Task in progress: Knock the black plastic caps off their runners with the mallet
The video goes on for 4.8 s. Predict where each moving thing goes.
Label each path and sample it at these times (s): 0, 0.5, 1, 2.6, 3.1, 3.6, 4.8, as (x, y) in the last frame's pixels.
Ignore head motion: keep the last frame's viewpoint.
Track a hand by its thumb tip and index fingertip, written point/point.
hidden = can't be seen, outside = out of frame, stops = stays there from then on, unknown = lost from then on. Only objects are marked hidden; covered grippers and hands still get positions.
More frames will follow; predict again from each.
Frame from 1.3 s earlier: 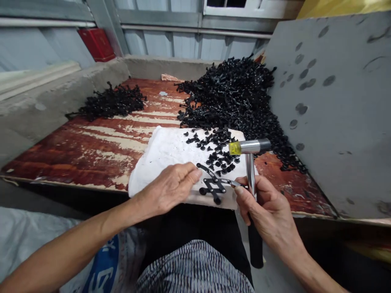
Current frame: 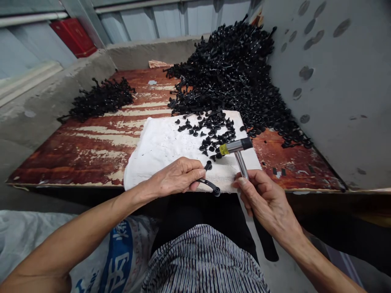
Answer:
mallet with yellow and black faces: (246, 179) (248, 170) hidden (206, 223) (228, 192) (198, 143) (236, 164)
black plastic runner with caps: (199, 178) (197, 176) (196, 177) (150, 152) (142, 149) (134, 151) (157, 139)
left hand: (207, 173)/(200, 185) (207, 174)/(192, 183) (207, 174)/(192, 185) (160, 141)/(161, 148) (151, 141)/(149, 147) (138, 141)/(146, 148) (168, 133)/(168, 141)
right hand: (239, 177)/(235, 181) (251, 183)/(241, 155) unknown

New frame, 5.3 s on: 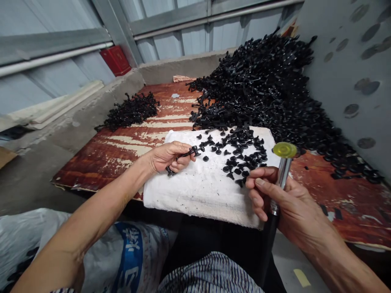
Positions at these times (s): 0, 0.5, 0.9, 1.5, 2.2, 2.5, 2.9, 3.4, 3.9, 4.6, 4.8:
mallet with yellow and black faces: (276, 203) (274, 203) (273, 202) (273, 202) (273, 202) (273, 202) (268, 196) stops
black plastic runner with caps: (183, 157) (190, 163) (193, 165) (193, 166) stops
left hand: (195, 152)/(193, 160) (204, 157)/(193, 165) (205, 158)/(190, 168) (204, 161)/(191, 170) stops
right hand: (253, 178)/(253, 175) (252, 179)/(253, 176) (254, 180)/(253, 177) (252, 177)/(251, 175) (250, 179)/(251, 176) (250, 179)/(251, 176) (249, 175)/(248, 184) (257, 175)/(256, 177) stops

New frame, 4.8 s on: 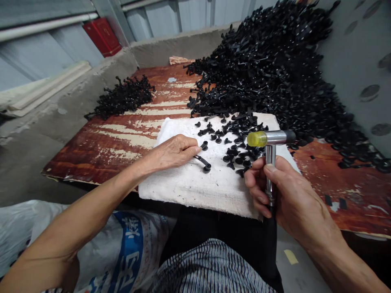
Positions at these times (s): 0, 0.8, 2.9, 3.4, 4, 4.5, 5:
mallet with yellow and black faces: (270, 186) (241, 156) (277, 160) (255, 177) (248, 188) (271, 196) (278, 196)
black plastic runner with caps: hidden hidden (189, 102) (215, 177) (220, 174) (202, 172) (200, 173)
left hand: (199, 150)/(187, 157) (198, 149)/(187, 155) (189, 98)/(186, 98) (228, 161)/(225, 159) (219, 152)/(232, 162) (221, 152)/(211, 165) (224, 159)/(215, 158)
right hand: (259, 164)/(256, 167) (242, 164)/(228, 141) (264, 158)/(256, 164) (242, 176)/(240, 187) (237, 185)/(234, 184) (260, 186)/(250, 196) (267, 185)/(264, 192)

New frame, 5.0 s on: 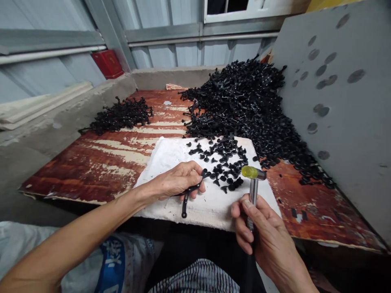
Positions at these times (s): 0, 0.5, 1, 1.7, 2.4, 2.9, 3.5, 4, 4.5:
mallet with yellow and black faces: (252, 208) (252, 210) (251, 211) (250, 210) (255, 170) (236, 174) (239, 168) (237, 168) (240, 175)
black plastic runner with caps: (190, 190) (192, 188) (194, 188) (194, 188) (194, 187) (193, 186) (192, 186) (193, 192) (200, 177)
left hand: (210, 177)/(203, 176) (211, 178)/(207, 168) (212, 178)/(207, 168) (213, 178)/(208, 168) (212, 179)/(205, 177) (207, 178)/(203, 177) (208, 179)/(204, 181) (212, 185)/(208, 175) (200, 171)/(191, 157)
right hand: (242, 200)/(243, 206) (242, 199)/(242, 207) (243, 201)/(243, 207) (243, 201)/(238, 206) (262, 194)/(248, 157) (253, 193)/(231, 168) (256, 190)/(233, 162) (228, 176)/(227, 180) (221, 169)/(230, 172)

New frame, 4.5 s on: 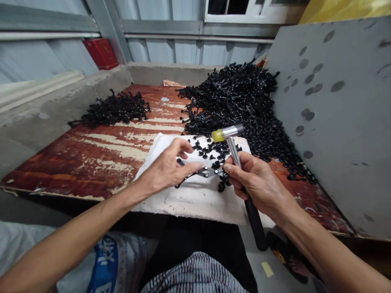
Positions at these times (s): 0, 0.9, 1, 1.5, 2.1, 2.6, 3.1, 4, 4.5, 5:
mallet with yellow and black faces: (239, 169) (228, 185) (224, 186) (222, 180) (250, 198) (250, 196) (250, 196) (240, 171) (250, 168) (225, 174)
black plastic runner with caps: (202, 172) (172, 173) (160, 171) (147, 165) (189, 172) (192, 174) stops
left hand: (202, 166)/(193, 152) (182, 170)/(174, 167) (170, 169)/(164, 165) (153, 160)/(152, 158) (196, 168)/(191, 167) (198, 171)/(193, 171) (198, 171)/(192, 170) (200, 170)/(193, 168) stops
right hand: (223, 164)/(230, 167) (227, 190)/(228, 196) (225, 191)/(223, 196) (215, 178)/(207, 181) (237, 186)/(235, 191) (237, 187)/(234, 192) (237, 188)/(234, 192) (249, 190)/(235, 160) (257, 187)/(250, 150) (240, 194)/(218, 169)

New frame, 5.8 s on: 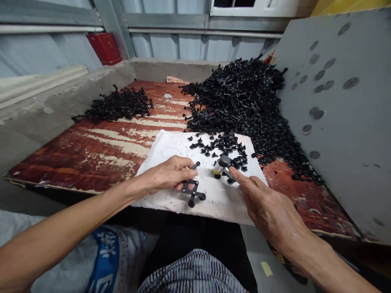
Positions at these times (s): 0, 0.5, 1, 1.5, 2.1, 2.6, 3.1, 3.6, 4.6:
mallet with yellow and black faces: (233, 176) (258, 185) (257, 186) (257, 186) (243, 172) (256, 171) (249, 174) (261, 188) (266, 194)
black plastic runner with caps: (191, 186) (202, 189) (205, 189) (205, 188) (204, 189) (205, 189) (204, 190) (221, 183) (211, 175)
left hand: (199, 174)/(193, 180) (214, 179)/(201, 186) (215, 180)/(204, 187) (215, 179)/(204, 183) (213, 178)/(203, 183) (213, 178)/(203, 184) (217, 180)/(203, 184) (209, 166)/(201, 174) (217, 172)/(207, 180)
right hand: (251, 190)/(231, 170) (258, 192)/(251, 172) (257, 192)/(249, 172) (257, 193)/(248, 172) (257, 192)/(238, 165) (263, 192)/(247, 160) (246, 182)/(235, 172) (245, 179)/(246, 185) (257, 182)/(254, 189)

